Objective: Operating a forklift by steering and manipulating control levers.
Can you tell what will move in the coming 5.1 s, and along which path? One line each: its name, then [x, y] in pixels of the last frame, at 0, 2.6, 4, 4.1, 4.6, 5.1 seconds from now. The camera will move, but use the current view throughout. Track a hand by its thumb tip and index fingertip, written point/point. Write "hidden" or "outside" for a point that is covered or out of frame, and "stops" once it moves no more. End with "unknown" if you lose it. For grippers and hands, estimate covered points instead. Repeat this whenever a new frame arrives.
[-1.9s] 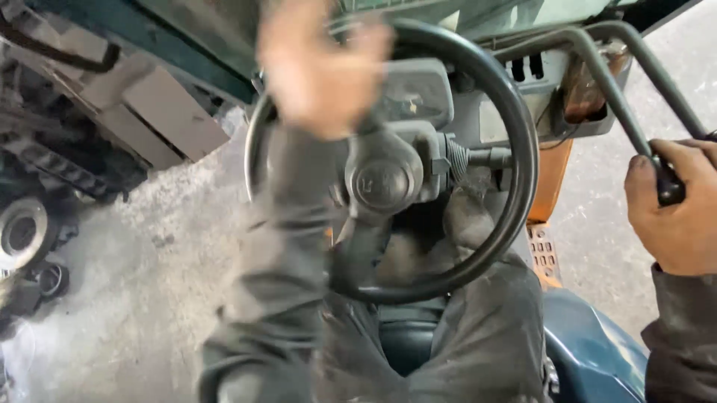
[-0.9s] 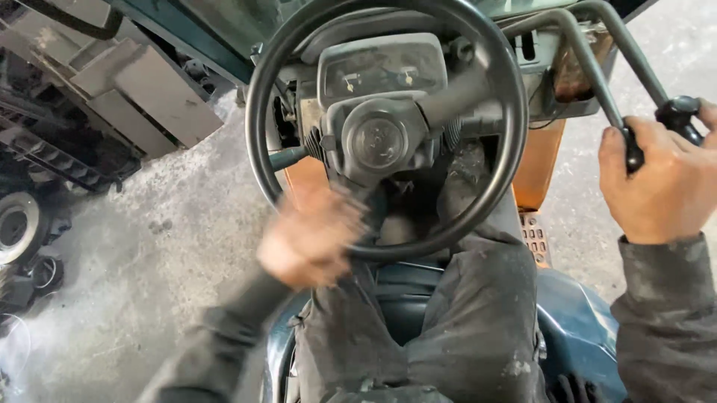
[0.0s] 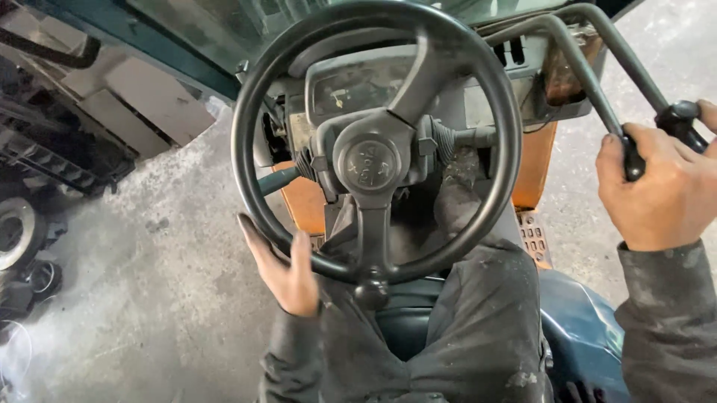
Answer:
black steering wheel: [374, 151] [374, 166] [370, 175] stops
short control lever with black knob: [594, 90] [598, 89] [595, 101] [598, 97] [590, 98] [619, 114]
long control lever with black knob: [636, 73] [651, 60] [651, 74] [651, 70] [644, 73] [677, 89]
dark green direction stalk: [278, 179] [278, 179] [278, 179] [280, 190] [280, 192] [279, 196]
right hand: [622, 161]/[622, 153] [633, 137]/[631, 140] [626, 152]/[630, 150] [625, 151]/[628, 150] [622, 148]/[625, 150] [621, 163]/[641, 168]

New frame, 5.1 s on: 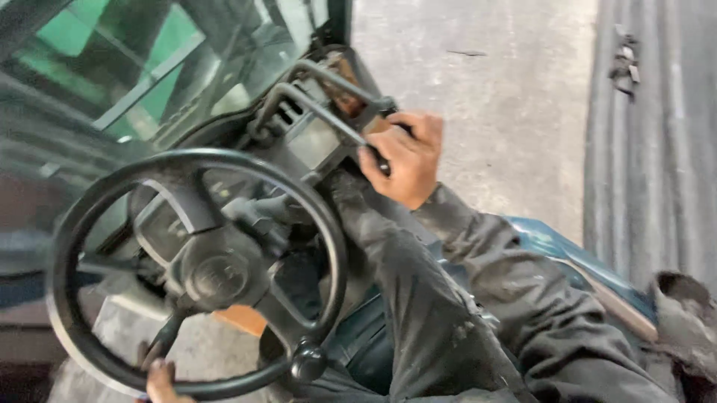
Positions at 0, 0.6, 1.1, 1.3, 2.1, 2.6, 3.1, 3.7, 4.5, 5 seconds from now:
black steering wheel: [221, 264] [222, 266] [214, 265] [186, 276] [191, 272] [191, 271] [199, 269] [215, 255] [211, 265] [229, 258]
short control lever with black knob: [334, 121] [322, 117] [322, 114] [324, 115] [322, 117] [320, 117] [321, 115] [318, 120] [318, 118] [321, 114]
long control lever with black knob: [350, 88] [336, 88] [334, 85] [335, 85] [337, 87] [332, 87] [336, 86] [333, 92] [333, 88] [336, 85]
dark green direction stalk: [151, 339] [151, 344] [132, 349] [77, 359] stops
right hand: [362, 147]/[372, 144] [364, 138]/[368, 135] [377, 143]/[376, 139] [379, 141]/[377, 140] [377, 148]/[373, 143] [373, 146]/[373, 141] [373, 144]/[372, 140] [370, 152]/[370, 146] [360, 142]/[365, 147] [370, 142]/[377, 146]

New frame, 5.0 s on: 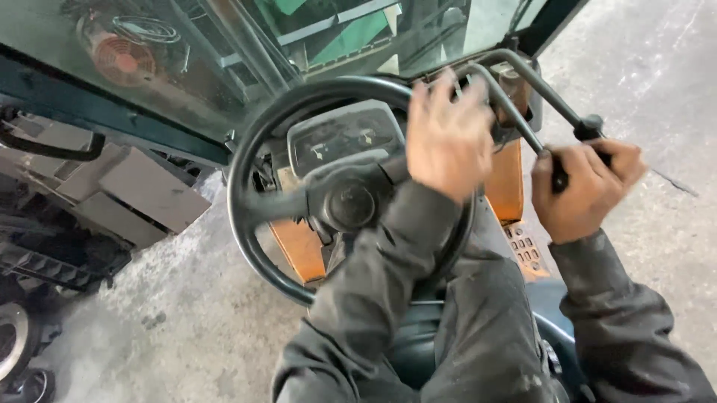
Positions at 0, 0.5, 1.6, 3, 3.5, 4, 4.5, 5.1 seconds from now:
black steering wheel: [350, 199] [339, 201] [345, 203] [341, 199] [337, 198] stops
long control lever with black knob: [551, 96] [540, 100] [542, 104] [548, 110] [546, 111] [538, 105] [544, 98] [535, 99]
dark green direction stalk: [259, 207] [259, 207] [262, 224] hidden hidden [235, 238] stops
left hand: [475, 137]/[475, 119] [251, 183]/[217, 155] [249, 213]/[243, 233] [321, 86]/[313, 71] [237, 199]/[218, 172] [392, 303]/[401, 279] [444, 121]/[450, 100] [257, 267]/[221, 258]
right hand: [549, 164]/[553, 172] [546, 178]/[546, 175] [546, 172]/[546, 171] [545, 178]/[544, 181] [543, 181]/[545, 182] [549, 181]/[546, 181] [544, 177]/[547, 179] [552, 176]/[547, 175]

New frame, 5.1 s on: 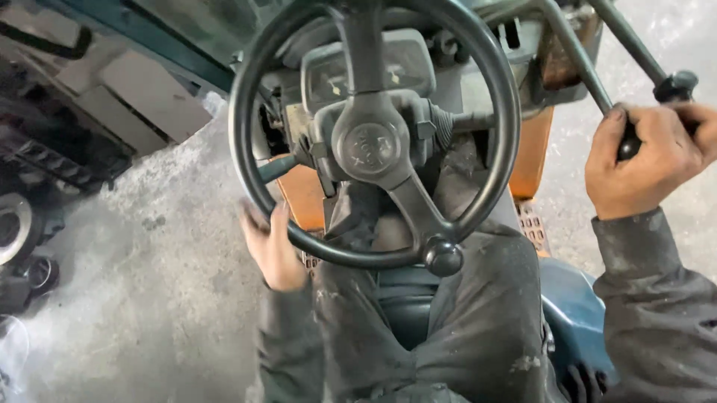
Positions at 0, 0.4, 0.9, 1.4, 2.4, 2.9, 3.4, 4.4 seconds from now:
short control lever with black knob: [586, 73] [583, 71] [577, 72] [577, 70] [604, 45] [593, 58] [586, 81] [583, 65]
long control lever with black knob: [631, 41] [629, 44] [623, 43] [624, 39] [665, 18] [651, 36] [634, 57] [636, 41]
left hand: [283, 204]/[245, 191] [422, 271]/[419, 226] [320, 238]/[315, 229] [257, 69]/[239, 63] [456, 251]/[457, 235] [260, 140]/[255, 134] outside [422, 256]/[423, 240]
right hand: [628, 138]/[621, 136] [620, 137]/[621, 132] [602, 134]/[611, 127] [614, 144]/[614, 138] [623, 96]/[626, 108] [611, 118]/[620, 124] [622, 133]/[621, 141] [618, 133]/[615, 135]

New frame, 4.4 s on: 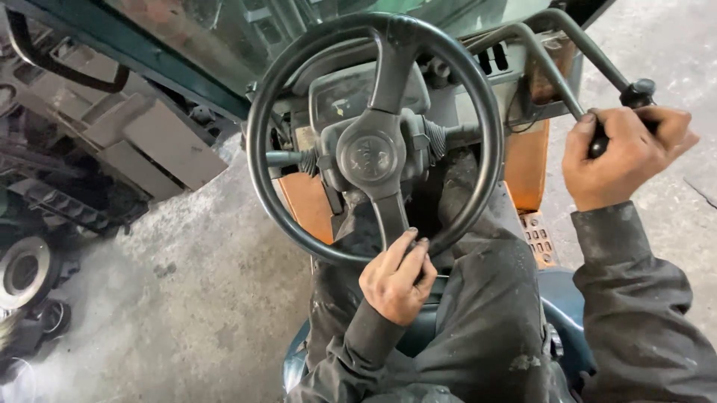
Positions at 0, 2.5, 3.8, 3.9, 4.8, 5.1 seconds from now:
short control lever with black knob: [557, 81] [562, 72] [558, 94] [555, 81] [586, 156] [586, 156]
long control lever with black knob: [599, 58] hidden [592, 68] [590, 54] [643, 132] [643, 132]
left hand: [421, 255]/[421, 239] [261, 136]/[236, 112] [268, 124]/[262, 87] [324, 34]/[307, 21] [410, 266]/[414, 252] [412, 263]/[414, 247]
right hand: [594, 139]/[592, 141] [597, 146]/[591, 145] [596, 147]/[594, 146] [604, 143]/[597, 148] outside outside

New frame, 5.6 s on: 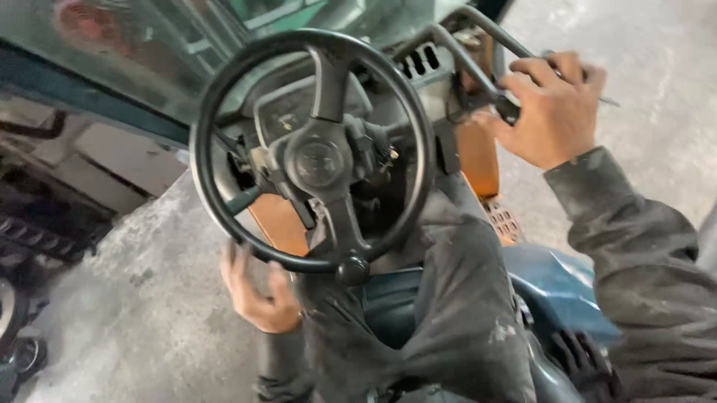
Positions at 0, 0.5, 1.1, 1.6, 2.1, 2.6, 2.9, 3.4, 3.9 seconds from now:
black steering wheel: [314, 157] [334, 172] [322, 165] [330, 170] [328, 159] [324, 153] [321, 149] [318, 156] [312, 164]
short control lever with black knob: [470, 67] [473, 85] [477, 89] [483, 88] [482, 86] [474, 78] [477, 78] [481, 82] [491, 81]
long control lever with black knob: [506, 40] [502, 61] [506, 63] [509, 63] [506, 57] [504, 57] [507, 54] [514, 58] [532, 60]
dark green direction stalk: [242, 200] [256, 210] [242, 202] [236, 185] [234, 177] stops
left hand: [272, 264]/[247, 242] [237, 220]/[241, 209] [381, 263]/[377, 249] [243, 215]/[214, 194] [417, 260]/[418, 237] unknown
right hand: [478, 117]/[506, 83] [509, 130]/[510, 119] [518, 129]/[514, 125] [529, 134]/[521, 129] [525, 131]/[517, 128] [518, 130]/[515, 128] [517, 126]/[513, 125] [518, 132]/[515, 128] [505, 114]/[510, 116]

